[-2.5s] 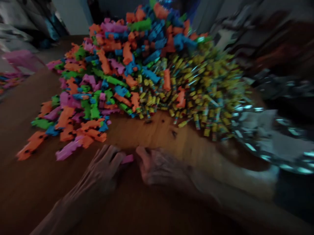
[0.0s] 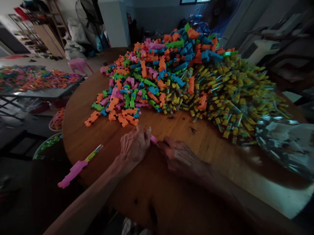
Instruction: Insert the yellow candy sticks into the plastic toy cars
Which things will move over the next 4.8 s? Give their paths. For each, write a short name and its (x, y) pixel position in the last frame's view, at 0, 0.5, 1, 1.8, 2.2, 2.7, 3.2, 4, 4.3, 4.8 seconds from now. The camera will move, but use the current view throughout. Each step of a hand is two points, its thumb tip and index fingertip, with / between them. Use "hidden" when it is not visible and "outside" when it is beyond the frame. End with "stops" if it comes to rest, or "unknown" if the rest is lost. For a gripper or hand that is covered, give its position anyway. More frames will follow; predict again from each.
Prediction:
pink toy car: hidden (151, 138) (151, 138) (108, 142) (82, 144) stops
orange toy car: (132, 120) (132, 120) (132, 120) (135, 122) (162, 139) (157, 141) (156, 139) (157, 137) stops
yellow candy stick: hidden hidden hidden hidden hidden hidden (170, 122) (165, 137) stops
right hand: (166, 154)/(157, 145) (165, 154)/(161, 151) (161, 152)/(157, 148) (141, 124)/(141, 128) (171, 116)/(171, 114) (186, 131)/(183, 129) (174, 127)/(173, 128) (173, 143)/(168, 143) (176, 146)/(166, 141) (172, 148)/(165, 143)

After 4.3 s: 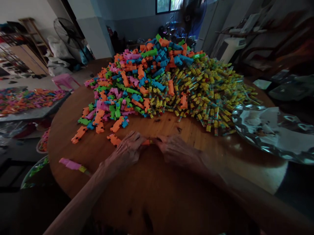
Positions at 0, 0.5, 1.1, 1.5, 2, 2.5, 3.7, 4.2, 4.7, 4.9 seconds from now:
pink toy car: (70, 164) (70, 164) (70, 164) (70, 164) (51, 174) hidden hidden hidden hidden hidden
yellow candy stick: (86, 171) (86, 171) (86, 171) (86, 171) (19, 202) hidden hidden hidden hidden hidden
orange toy car: (145, 142) (146, 141) (148, 143) (115, 158) (58, 184) hidden hidden hidden hidden hidden
yellow candy stick: (152, 142) (153, 141) (145, 152) (139, 161) (76, 172) hidden hidden hidden hidden hidden
orange toy car: (114, 140) (114, 140) (114, 140) (114, 140) (98, 150) (128, 144) (148, 139) stops
orange toy car: (78, 134) (78, 134) (78, 134) (78, 134) (78, 134) (78, 134) (128, 148) (145, 151) (153, 151) (156, 150)
yellow candy stick: hidden hidden hidden hidden hidden hidden (163, 130) (160, 138) (163, 147) (163, 148)
left hand: (145, 145)/(148, 144) (145, 144)/(147, 144) (143, 147)/(147, 143) (129, 163)/(130, 163) (62, 185)/(68, 180) (78, 138)/(76, 144) (126, 151)/(126, 151) (145, 153)/(145, 152) (152, 154)/(154, 153) (154, 154)/(156, 152)
right hand: (164, 148)/(156, 145) (162, 151)/(155, 147) (154, 146)/(149, 145) (140, 150)/(143, 151) (104, 152)/(110, 150) (132, 145)/(135, 143) (170, 132)/(171, 136) (168, 140)/(157, 136) (172, 152)/(163, 148) (173, 153)/(163, 149)

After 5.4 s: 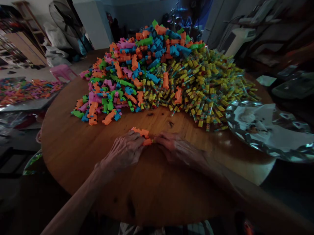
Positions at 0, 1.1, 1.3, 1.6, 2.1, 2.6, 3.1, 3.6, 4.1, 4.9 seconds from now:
orange toy car: (140, 132) (140, 132) (140, 132) (140, 132) (141, 132) (140, 135) (144, 134) stops
orange toy car: (146, 142) (144, 143) (127, 146) (82, 154) (66, 164) stops
yellow candy stick: (154, 140) (153, 142) (141, 142) (98, 149) (90, 153) stops
left hand: (143, 144)/(145, 144) (139, 144)/(143, 144) (123, 148)/(126, 148) (97, 147)/(96, 137) (142, 134)/(143, 132) (142, 136)/(142, 136) (144, 135)/(146, 135) (143, 136)/(142, 138) (144, 136)/(142, 138) (143, 136)/(144, 133)
right hand: (161, 147)/(155, 145) (158, 150)/(154, 149) (151, 131)/(154, 133) (149, 113)/(147, 110) unknown

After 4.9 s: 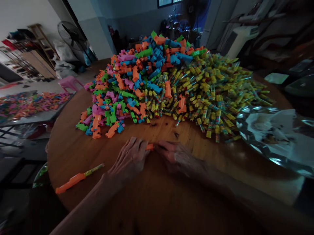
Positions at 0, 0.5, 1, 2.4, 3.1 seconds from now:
orange toy car: (149, 147) (149, 148) (147, 147) (102, 176) (109, 178)
yellow candy stick: hidden hidden hidden (117, 166) (124, 169)
yellow candy stick: (94, 170) (94, 170) (94, 170) (32, 232) hidden
left hand: (148, 150)/(148, 146) (149, 149)/(149, 150) (146, 149)/(147, 149) (96, 179)/(102, 175) (104, 180)/(109, 182)

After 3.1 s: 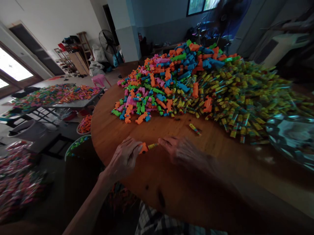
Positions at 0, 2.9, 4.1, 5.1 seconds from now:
orange toy car: (142, 117) (142, 117) (164, 136) (164, 138)
yellow candy stick: (195, 129) hidden (172, 137) (171, 138)
left hand: (141, 147)/(143, 150) (143, 119)/(141, 117) (161, 131)/(154, 137) (160, 134)/(155, 140)
right hand: (170, 148)/(159, 142) (188, 138)/(181, 137) (176, 143)/(171, 139) (177, 149)/(172, 148)

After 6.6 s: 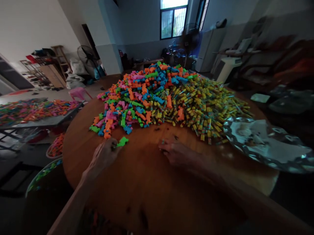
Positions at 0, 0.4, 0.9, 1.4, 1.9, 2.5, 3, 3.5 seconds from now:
green toy car: (122, 142) (139, 151) (146, 150) (149, 149) (150, 149) (149, 150) (147, 151) (75, 189)
yellow candy stick: hidden hidden hidden (154, 148) (155, 148) (155, 150) (154, 150) (91, 172)
left hand: (121, 146)/(117, 146) (139, 154)/(140, 152) (144, 152)/(147, 152) (145, 151)/(147, 152) (145, 150)/(146, 152) (141, 156)/(150, 141) (141, 154)/(147, 149) (74, 192)/(77, 183)
right hand: (164, 151)/(161, 153) (160, 152)/(156, 153) (161, 154)/(155, 153) (160, 152)/(154, 149) (163, 155)/(158, 154) (163, 159)/(156, 155) (158, 155)/(156, 157) (140, 129)/(141, 125)

